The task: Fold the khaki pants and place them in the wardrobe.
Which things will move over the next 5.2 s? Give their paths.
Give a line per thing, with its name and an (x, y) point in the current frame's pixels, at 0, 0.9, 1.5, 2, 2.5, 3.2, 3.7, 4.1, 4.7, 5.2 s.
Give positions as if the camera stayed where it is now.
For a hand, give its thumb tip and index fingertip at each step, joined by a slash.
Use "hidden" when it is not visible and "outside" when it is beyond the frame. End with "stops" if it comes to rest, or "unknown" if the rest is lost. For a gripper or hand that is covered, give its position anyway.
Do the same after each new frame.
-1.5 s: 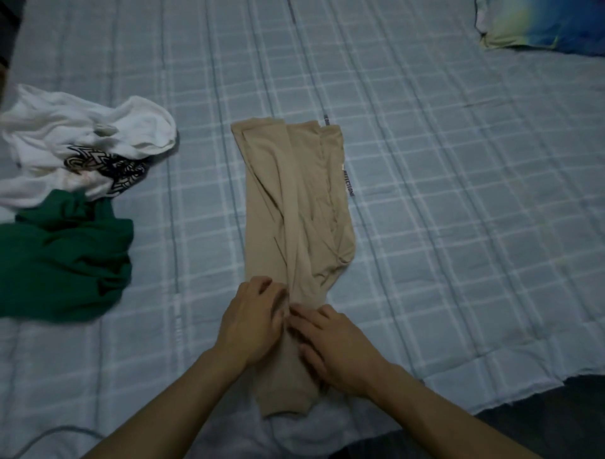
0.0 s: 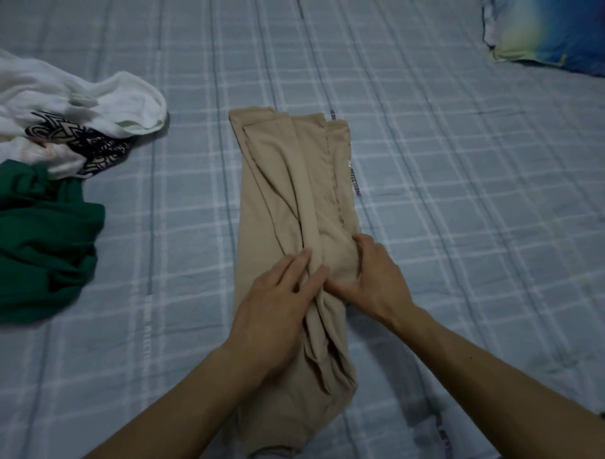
khaki garment: (295, 270) (295, 271) (296, 251) (300, 216) (298, 192) (296, 207) (295, 215) (298, 224) (291, 248) (295, 256)
left hand: (307, 306)/(324, 261) (290, 302)/(281, 269) (291, 204)/(283, 188) (283, 146)/(269, 136) (282, 102)/(289, 99) (261, 148)/(239, 145) (235, 162)/(222, 149) (274, 216)/(274, 207) (262, 290)/(269, 272) (258, 310)/(268, 277)
right hand: (318, 279)/(351, 243) (297, 307)/(300, 261) (303, 204)/(305, 188) (282, 157)/(300, 130) (281, 115)/(275, 99) (303, 163)/(311, 161) (324, 186)/(326, 183) (329, 245)/(334, 207) (325, 271)/(326, 217) (348, 279)/(348, 243)

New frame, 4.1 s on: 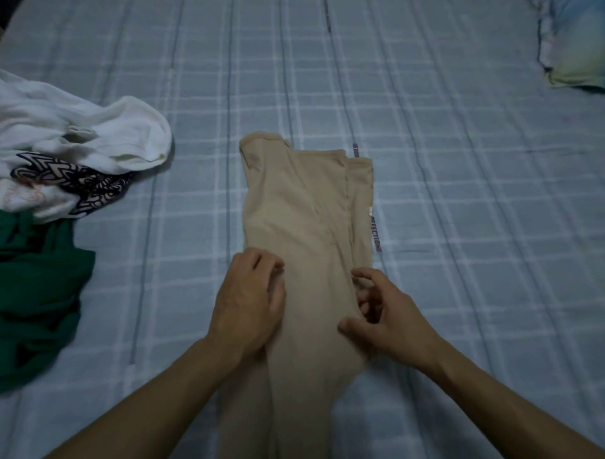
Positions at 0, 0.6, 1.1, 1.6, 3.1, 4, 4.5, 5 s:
khaki garment: (304, 293) (294, 324) (299, 332) (298, 339) (300, 263) (307, 224) stops
left hand: (277, 281)/(278, 270) (256, 376)/(266, 351) (251, 396)/(266, 355) (279, 401)/(287, 350) (262, 235)/(253, 253) (299, 201)/(293, 174) (291, 279)/(289, 233) (263, 280)/(273, 265)
right hand: (339, 325)/(348, 274) (332, 356)/(338, 286) (359, 369)/(362, 319) (276, 422)/(304, 355) (325, 284)/(331, 277) (302, 217)/(309, 184) (318, 300)/(323, 252) (352, 292)/(342, 262)

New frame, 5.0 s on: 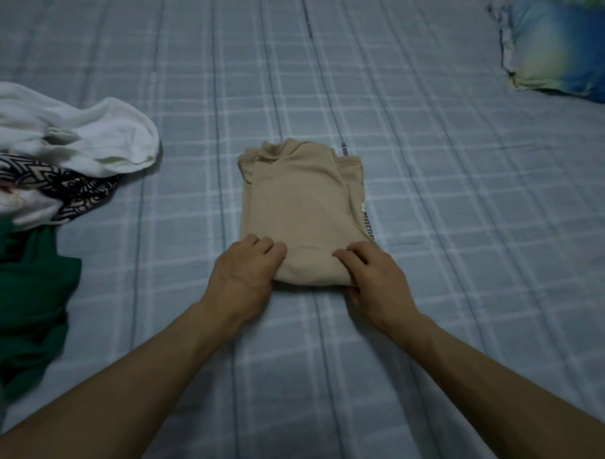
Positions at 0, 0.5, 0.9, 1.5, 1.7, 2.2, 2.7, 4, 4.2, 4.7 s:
khaki garment: (302, 216) (285, 378) (292, 366) (303, 307) (299, 304) (298, 303) (299, 295) hidden hidden hidden
left hand: (263, 278)/(273, 263) outside (243, 368)/(241, 342) (293, 315)/(289, 278) (287, 323)/(283, 280) (280, 355)/(280, 293) (263, 319)/(274, 295) unknown
right hand: (352, 286)/(340, 257) outside/(339, 443) (361, 381)/(377, 346) (312, 320)/(316, 272) (305, 330)/(311, 279) (303, 367)/(298, 304) (323, 353)/(307, 299) unknown

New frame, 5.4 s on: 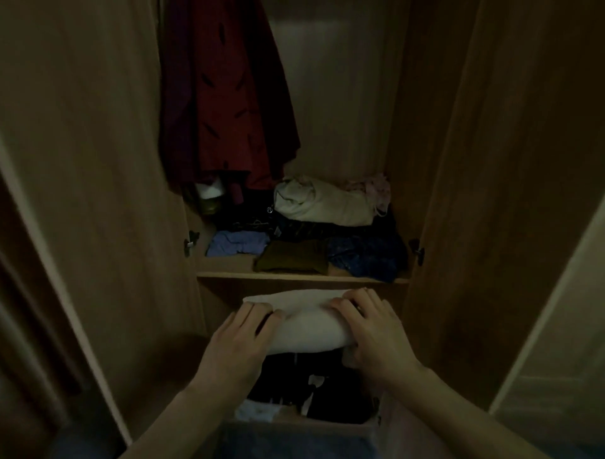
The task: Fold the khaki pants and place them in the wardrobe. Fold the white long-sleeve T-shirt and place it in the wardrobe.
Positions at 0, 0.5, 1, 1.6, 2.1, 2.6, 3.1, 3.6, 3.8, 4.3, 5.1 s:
khaki garment: (304, 321) (312, 267) (294, 239) (300, 222) (294, 245) (293, 247) (293, 248) (293, 248) (293, 248) (293, 248) hidden
left hand: (263, 361)/(281, 319) (280, 281)/(295, 260) (267, 240)/(277, 230) (273, 228)/(285, 219) (281, 250)/(288, 242) (282, 247)/(283, 243) (296, 245)/(297, 241) (318, 267)/(317, 261) (330, 281)/(328, 273) (350, 304)/(353, 291) outside
right hand: (353, 361)/(334, 311) (348, 292)/(333, 261) (315, 253)/(307, 230) (313, 224)/(312, 213) (304, 251)/(302, 237) (292, 255)/(298, 241) (302, 252)/(310, 239) (330, 272)/(336, 258) (340, 288)/(347, 269) (372, 323)/(390, 299) outside

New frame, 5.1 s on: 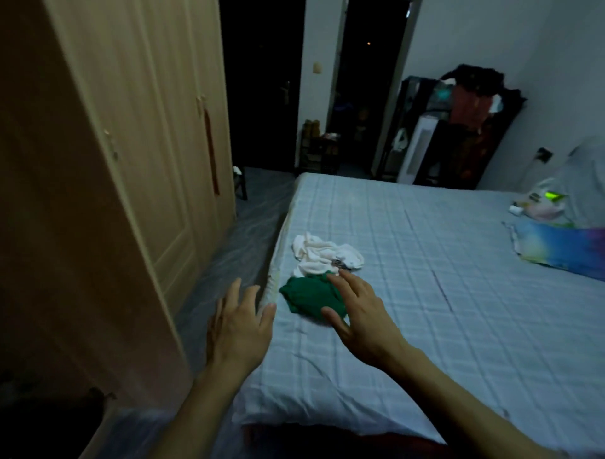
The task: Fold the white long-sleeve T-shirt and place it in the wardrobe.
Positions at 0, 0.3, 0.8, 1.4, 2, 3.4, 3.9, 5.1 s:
white long-sleeve T-shirt: (323, 256) (323, 256) (323, 256) (323, 256) (323, 256) (327, 260) (339, 234) (395, 233)
left hand: (272, 303)/(257, 288) (377, 293)/(358, 280) (401, 261)/(387, 249) (330, 239)/(321, 232) (350, 236)/(345, 228) (321, 243)/(321, 244) (338, 212)/(339, 213) (383, 169)/(387, 169)
right hand: (323, 306)/(330, 272) (423, 299)/(425, 270) (443, 276)/(445, 254) (381, 246)/(383, 230) (388, 234)/(387, 226) (335, 250)/(334, 249) (355, 217)/(356, 220) (458, 225)/(452, 220)

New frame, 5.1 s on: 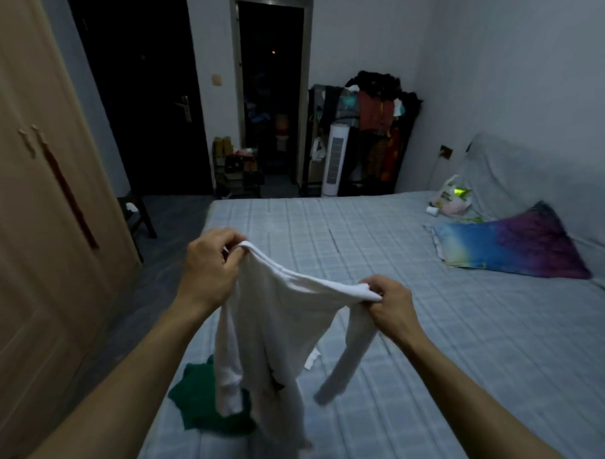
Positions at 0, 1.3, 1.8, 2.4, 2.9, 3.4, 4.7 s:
white long-sleeve T-shirt: (279, 341) (449, 373) (420, 415) (399, 420) (398, 433) (402, 370) (444, 267)
left hand: (241, 246)/(246, 246) (417, 342)/(420, 339) (381, 363)/(380, 359) (373, 373)/(374, 372) (380, 391)/(382, 387) (376, 330)/(373, 327) (353, 215)/(348, 219)
right hand: (368, 302)/(358, 296) (526, 332)/(512, 323) (457, 376)/(461, 368) (416, 383)/(416, 372) (414, 393)/(412, 389) (431, 345)/(432, 340) (440, 192)/(440, 187)

